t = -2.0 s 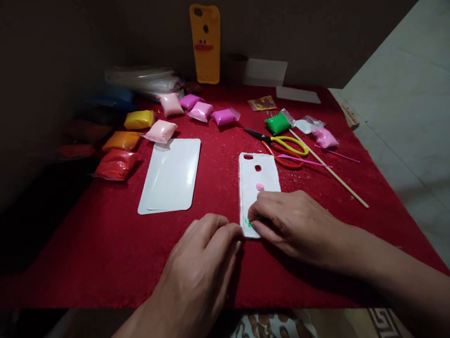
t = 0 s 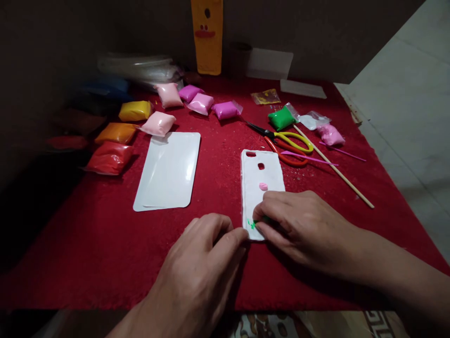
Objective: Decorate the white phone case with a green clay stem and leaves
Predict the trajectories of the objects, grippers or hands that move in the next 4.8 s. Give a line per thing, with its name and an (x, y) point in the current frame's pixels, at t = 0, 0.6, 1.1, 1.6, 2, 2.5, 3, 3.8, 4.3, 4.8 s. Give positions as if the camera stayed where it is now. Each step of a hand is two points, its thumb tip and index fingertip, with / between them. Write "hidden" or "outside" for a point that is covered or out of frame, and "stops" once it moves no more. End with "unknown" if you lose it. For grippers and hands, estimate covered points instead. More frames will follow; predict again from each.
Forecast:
small piece of green clay: hidden hidden hidden hidden hidden (277, 210) (273, 236) (294, 309) (289, 328) hidden
left hand: (234, 249)/(251, 237) (233, 248)/(252, 237) (234, 251)/(249, 241) (234, 250)/(250, 241) (234, 252)/(247, 248) (233, 252)/(250, 243) (252, 259)/(263, 233) (272, 324)/(307, 312) (275, 335)/(293, 317) (242, 277)/(255, 272)
right hand: (259, 223)/(261, 228) (266, 222)/(268, 231) (263, 226)/(265, 232) (266, 222)/(269, 229) (262, 226)/(265, 232) (268, 212)/(269, 222) (272, 227)/(276, 244) (293, 300)/(259, 291) (289, 318)/(252, 263) (303, 243)/(292, 252)

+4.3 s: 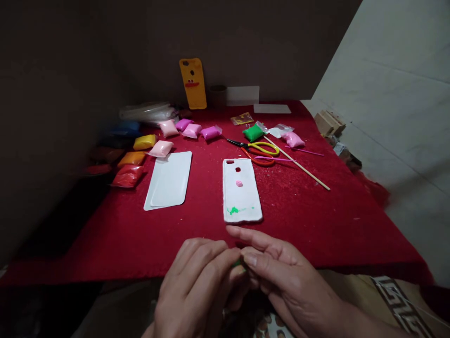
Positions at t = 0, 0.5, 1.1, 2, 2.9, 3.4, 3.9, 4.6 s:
left hand: (231, 263)/(243, 252) (215, 238)/(223, 233) (221, 235)/(229, 222) (218, 238)/(228, 223) stops
right hand: (238, 251)/(224, 232) (254, 211)/(250, 219) (232, 211)/(233, 217) (228, 210)/(231, 212) (237, 207)/(237, 213) (237, 209)/(236, 214) (240, 208)/(240, 216) (243, 203)/(241, 209)

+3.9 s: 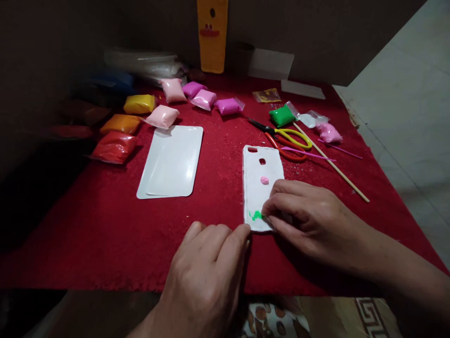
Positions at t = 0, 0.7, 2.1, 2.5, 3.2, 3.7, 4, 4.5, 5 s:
right hand: (269, 214)/(267, 222) (276, 208)/(273, 216) (290, 230)/(267, 226) (286, 231)/(268, 233) (291, 228)/(269, 230) (287, 231)/(267, 233) (282, 232)/(260, 228) (299, 218)/(279, 224) (292, 216)/(279, 213)

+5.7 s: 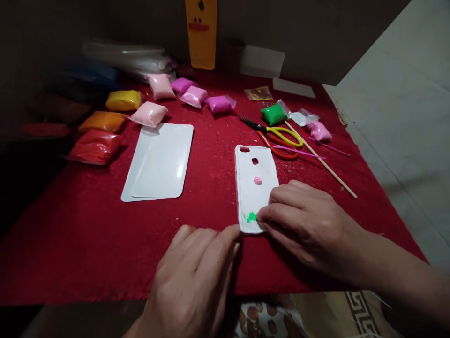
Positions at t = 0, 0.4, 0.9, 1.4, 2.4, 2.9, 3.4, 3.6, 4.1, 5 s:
small piece of green clay: hidden hidden hidden hidden (324, 262) (323, 287) (322, 320) (302, 308) (288, 309) (296, 314)
left hand: (227, 255)/(241, 232) (229, 254)/(241, 234) (230, 253)/(240, 231) (218, 245)/(239, 250) (257, 260)/(302, 257) (308, 326)/(305, 265) (274, 284)/(291, 247) (279, 283)/(288, 248) (283, 293)/(293, 262) (281, 317)/(320, 302)
right hand: (268, 218)/(262, 224) (263, 219)/(264, 227) (270, 216)/(274, 227) (280, 240)/(285, 263) (331, 265)/(320, 263) (340, 294)/(315, 267) (328, 319)/(312, 302) outside (312, 324)/outside (310, 327)/(290, 275)

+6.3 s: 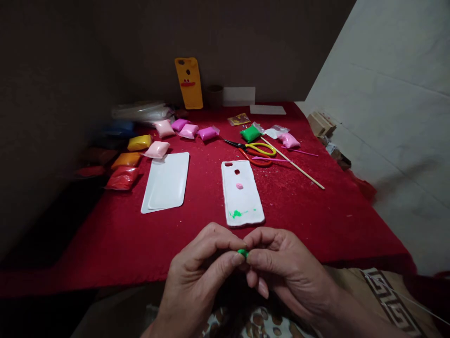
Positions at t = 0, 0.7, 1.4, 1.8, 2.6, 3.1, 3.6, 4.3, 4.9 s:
left hand: (241, 253)/(246, 252) (243, 248)/(247, 230) (248, 258)/(249, 240) (243, 253)/(245, 253) (245, 271)/(246, 256) (238, 255)/(242, 242) (240, 247)/(245, 241) (241, 256)/(241, 269) (245, 258)/(245, 250)
right hand: (246, 257)/(241, 252) (246, 242)/(243, 261) (245, 247)/(242, 262) (248, 240)/(241, 266) (241, 257)/(241, 279) (241, 247)/(238, 276) (244, 244)/(238, 268) (238, 266)/(237, 273) (235, 271)/(235, 280)

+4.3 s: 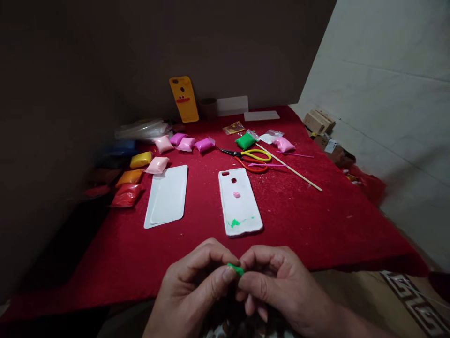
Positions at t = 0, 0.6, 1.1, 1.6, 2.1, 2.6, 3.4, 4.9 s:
left hand: (236, 268)/(238, 280) (240, 269)/(242, 261) (239, 267)/(240, 253) (239, 267)/(239, 249) (234, 267)/(237, 267) (232, 266)/(234, 265) (234, 263)/(235, 279) (237, 269)/(238, 280)
right hand: (233, 278)/(236, 285) (231, 283)/(234, 291) (237, 266)/(239, 293) (238, 265)/(240, 290) (238, 259)/(242, 297) (237, 255)/(243, 291) (233, 263)/(237, 281) (237, 260)/(239, 279)

